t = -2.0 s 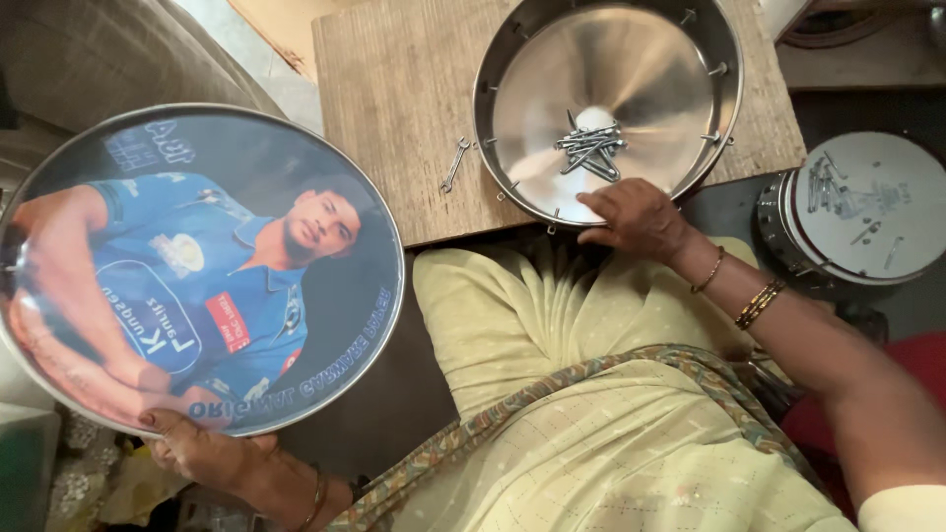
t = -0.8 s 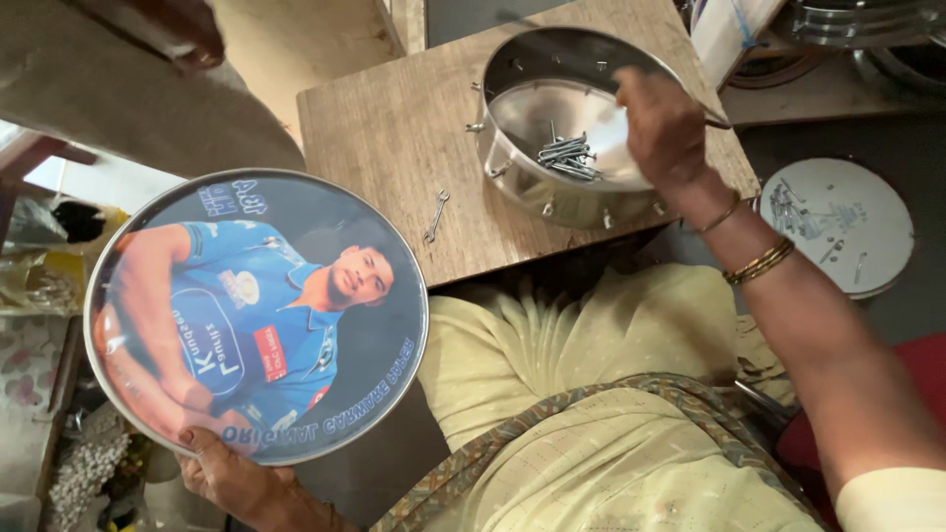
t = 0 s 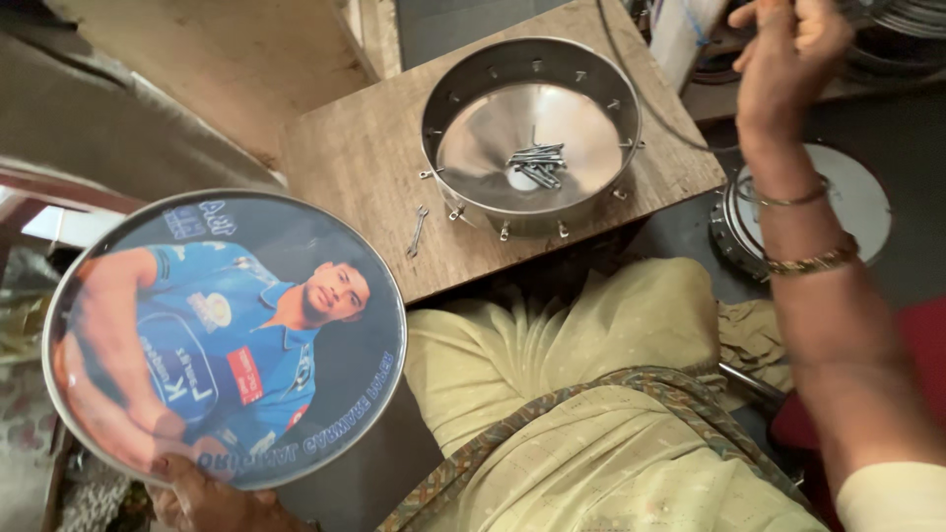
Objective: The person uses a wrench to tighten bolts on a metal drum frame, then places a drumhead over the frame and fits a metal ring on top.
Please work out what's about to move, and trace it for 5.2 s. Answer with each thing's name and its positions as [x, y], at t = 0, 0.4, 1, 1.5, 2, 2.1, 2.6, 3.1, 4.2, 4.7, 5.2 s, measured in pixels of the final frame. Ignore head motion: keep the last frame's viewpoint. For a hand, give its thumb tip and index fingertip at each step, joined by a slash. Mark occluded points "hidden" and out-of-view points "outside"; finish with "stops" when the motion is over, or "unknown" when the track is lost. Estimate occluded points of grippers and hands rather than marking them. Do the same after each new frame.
printed drumhead with portrait: [225, 340] [216, 370] [223, 435] [217, 457] [206, 447] [209, 447] [208, 411] [280, 336] [357, 236] [316, 334] [331, 336]
thin black metal ring: [724, 37] [625, 11] [335, 189] [309, 203] [326, 205] [332, 201] [365, 183] [358, 209] stops
large bunch of hook bolts: [537, 163] [537, 163] [537, 163] [537, 163] [537, 163] [537, 163] [537, 163] [537, 163] [537, 163] [537, 163] [525, 179]
left hand: [157, 434]/[175, 411] [165, 473]/[166, 453] outside/[177, 515] outside/[170, 530] outside/[198, 519] [198, 531]/[197, 517] [198, 508]/[226, 494] [213, 461]/[206, 455] [274, 418]/[255, 410] [249, 422]/[244, 417] [274, 408]/[274, 405]
right hand: outside/[747, 10] outside [390, 108]/[376, 108] [285, 223]/[291, 219] [354, 265]/[362, 260] [371, 257]/[378, 257] [421, 244]/[422, 237] [408, 201]/[395, 219] [479, 171]/[480, 164] [583, 108]/[578, 102] [529, 173]/[540, 153]

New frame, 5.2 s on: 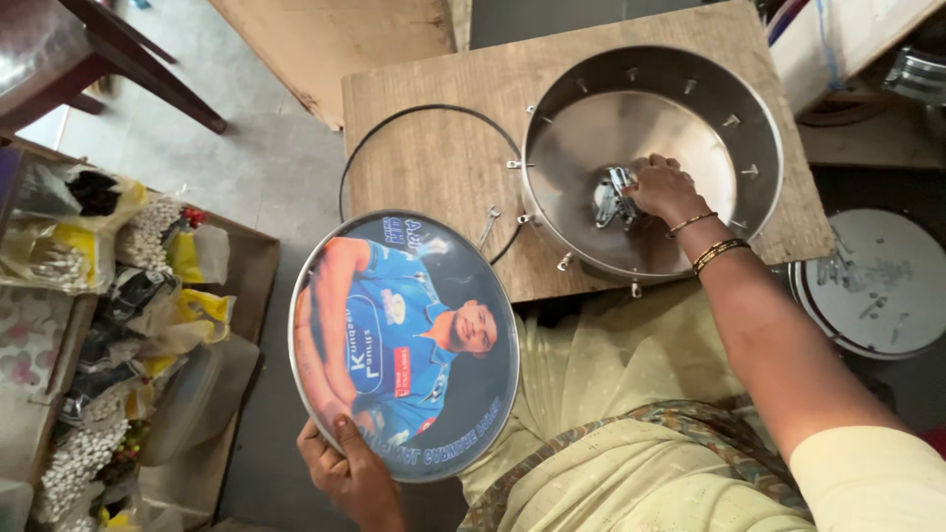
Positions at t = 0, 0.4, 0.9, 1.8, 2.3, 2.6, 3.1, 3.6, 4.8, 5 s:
printed drumhead with portrait: [405, 346] [419, 354] [417, 356] [424, 355] [414, 350] [400, 349] [404, 352] stops
large bunch of hook bolts: [616, 197] [614, 190] [612, 189] [602, 188] [768, 71] [805, 156] [739, 188] [765, 204] stops
small bunch of hook bolts: hidden hidden hidden hidden [609, 207] [609, 207] [609, 207] [609, 207] [564, 220] [561, 221]
left hand: [341, 417]/[338, 411] [354, 422]/[341, 410] [351, 421]/[341, 410] [353, 415]/[344, 400] [350, 389]/[341, 379] [348, 380]/[339, 373] [337, 386]/[327, 381] [339, 399]/[330, 393] [348, 415]/[325, 400] [350, 414]/[328, 400]
right hand: [623, 191]/[638, 170] [592, 208]/[648, 192] [600, 204]/[632, 194] [609, 203]/[616, 195] [722, 110]/[723, 109] [764, 183]/[770, 187] [731, 207]/[738, 200] [792, 136]/[795, 132] [565, 233]/[556, 218] [559, 244]/[560, 225]

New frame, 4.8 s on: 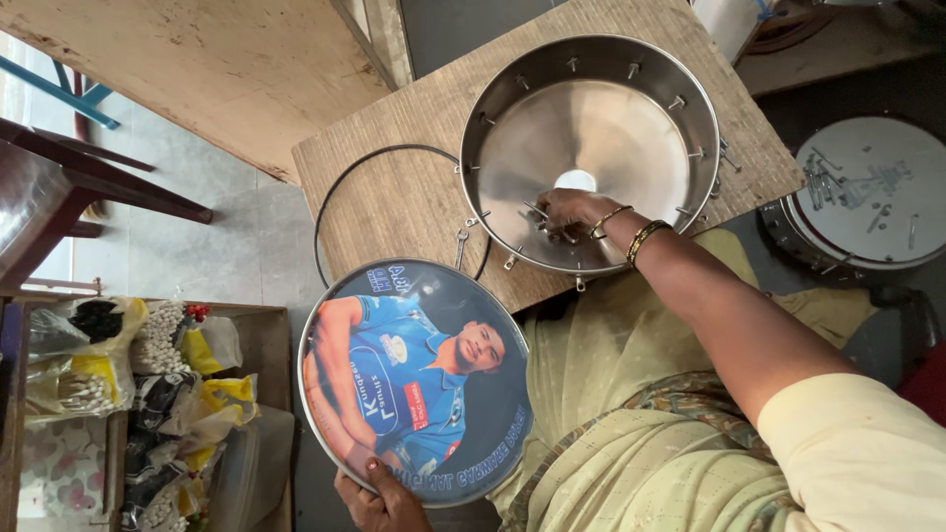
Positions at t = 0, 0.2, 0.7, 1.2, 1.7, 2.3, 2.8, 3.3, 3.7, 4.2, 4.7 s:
printed drumhead with portrait: [415, 384] [417, 384] [417, 386] [417, 397] [430, 398] [415, 403] [423, 406] [421, 415] [433, 431] [395, 425] [509, 400]
small bunch of hook bolts: [544, 220] [540, 223] [564, 192] [728, 93] [692, 147] hidden hidden hidden hidden hidden hidden
small metal nut: hidden hidden hidden [558, 193] [558, 193] [558, 193] [571, 203] [645, 181] [716, 160] hidden hidden
left hand: [371, 463]/[349, 453] [372, 461]/[352, 453] [372, 464]/[353, 454] [360, 458]/[345, 448] [357, 448]/[342, 437] [364, 464]/[346, 452] [381, 462]/[361, 451] [385, 450]/[362, 439] [383, 452]/[358, 439] [289, 512]/[251, 491] [328, 458]/[365, 416]
right hand: [548, 233]/[537, 220] [544, 245]/[541, 226] [556, 210]/[549, 203] [712, 91]/[713, 78] [700, 145]/[694, 134] [551, 153]/[550, 151] [576, 209]/[576, 208] [726, 104]/[730, 102] [709, 162]/[721, 158] [710, 136]/[714, 135] [609, 291]/[614, 276]

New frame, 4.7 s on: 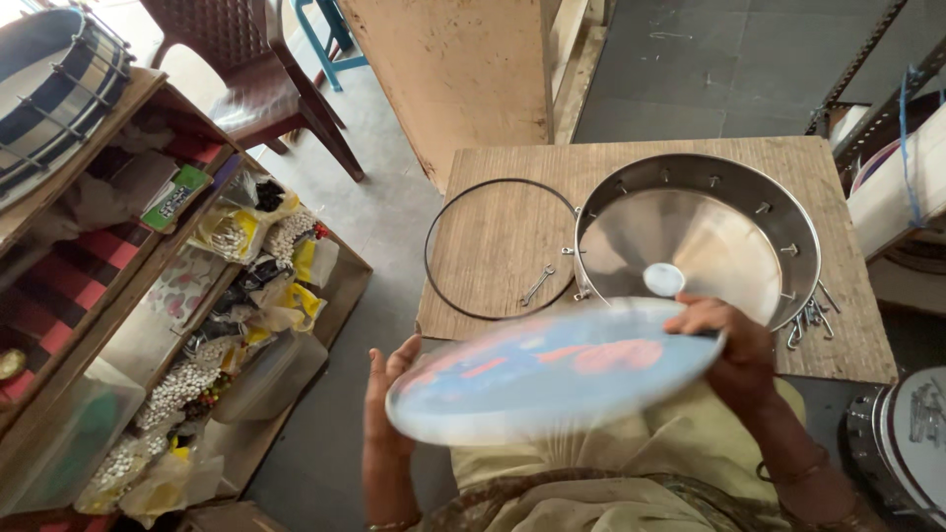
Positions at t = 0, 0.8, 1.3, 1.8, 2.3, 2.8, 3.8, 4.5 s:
printed drumhead with portrait: [557, 371] [673, 297] [688, 254] [670, 244] [670, 244] [679, 248] stops
thin black metal ring: [503, 250] [503, 250] [503, 250] [503, 250] [503, 250] [503, 250] [476, 272] [470, 275]
left hand: [378, 356]/[418, 345] [548, 274]/[550, 264] [578, 236]/[565, 221] [564, 229]/[554, 222] [565, 236]/[549, 228] [457, 295]/[430, 292] [425, 318]/[402, 306] [406, 312]/[407, 309]
right hand: [675, 340]/[687, 330] [784, 297]/[803, 269] [803, 237]/[815, 226] [769, 224]/[793, 200] [651, 248]/[677, 214] [618, 258]/[639, 221] [622, 256]/[643, 220] [626, 255]/[648, 221]

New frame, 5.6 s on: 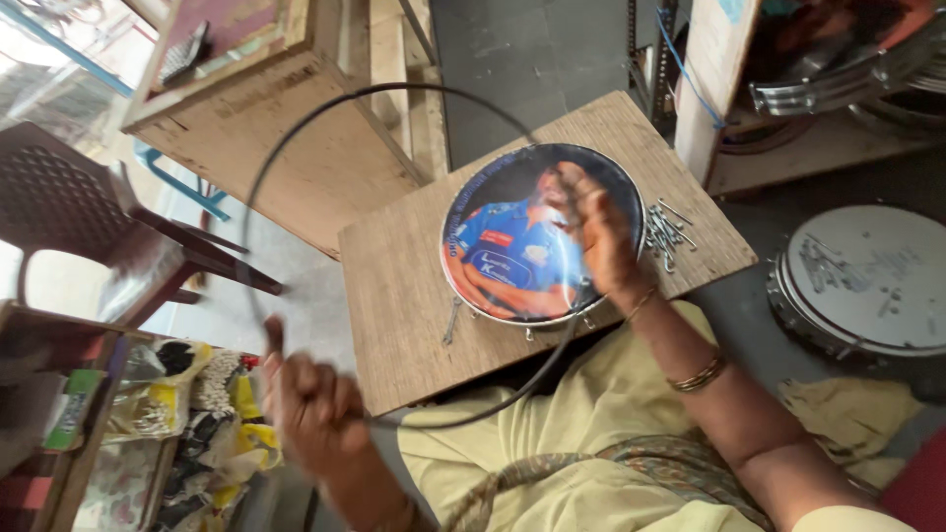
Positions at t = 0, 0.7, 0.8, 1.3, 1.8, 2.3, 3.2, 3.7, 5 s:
printed drumhead with portrait: [542, 233] [542, 233] [542, 233] [556, 243] [560, 246] [561, 238] [549, 244] [551, 245] [541, 222]
thin black metal ring: [411, 256] [557, 244] [556, 245] [556, 245] [561, 248] [563, 239] [549, 244] [551, 245] [541, 222]
single hook bolt: hidden hidden hidden hidden hidden hidden [682, 282] [687, 281] [598, 315]
left hand: [273, 363]/[274, 324] [457, 272]/[455, 261] [455, 271]/[454, 260] [458, 277]/[451, 264] [459, 282]/[454, 267] [465, 281]/[453, 268] [466, 304]/[458, 300] [500, 330]/[482, 322] [578, 339]/[576, 324]
right hand: [602, 195]/[571, 172] [655, 203]/[662, 183] [650, 203]/[658, 183] [647, 212]/[658, 190] [644, 211]/[654, 189] [648, 207]/[653, 190] [731, 272]/[728, 268] [683, 289]/[697, 293] [616, 307]/[607, 288]

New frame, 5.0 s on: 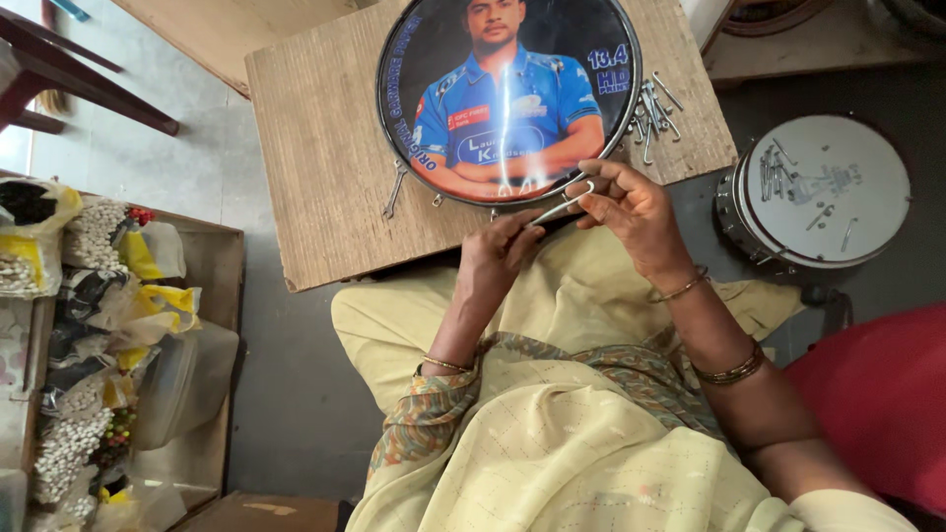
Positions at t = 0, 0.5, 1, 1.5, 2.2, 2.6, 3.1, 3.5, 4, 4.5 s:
single hook bolt: [563, 204] [589, 226] [580, 229] [579, 229] [569, 211] [564, 204] [579, 192] [572, 191] [569, 185] hidden
left hand: [538, 232]/[537, 213] [563, 245]/[552, 222] [534, 202]/[538, 183] [535, 202]/[537, 184] [533, 204]/[536, 188] [534, 203]/[538, 187] [536, 205]/[539, 188] [535, 212]/[540, 187] [535, 204]/[541, 184] [570, 187]/[566, 175]
right hand: [587, 196]/[579, 172] [587, 232]/[578, 236] [586, 224]/[580, 231] [582, 224]/[569, 228] [572, 220]/[571, 213] [553, 213]/[565, 199] [565, 194]/[575, 196] [566, 197]/[577, 196] [561, 196]/[575, 198] [588, 199]/[589, 194]

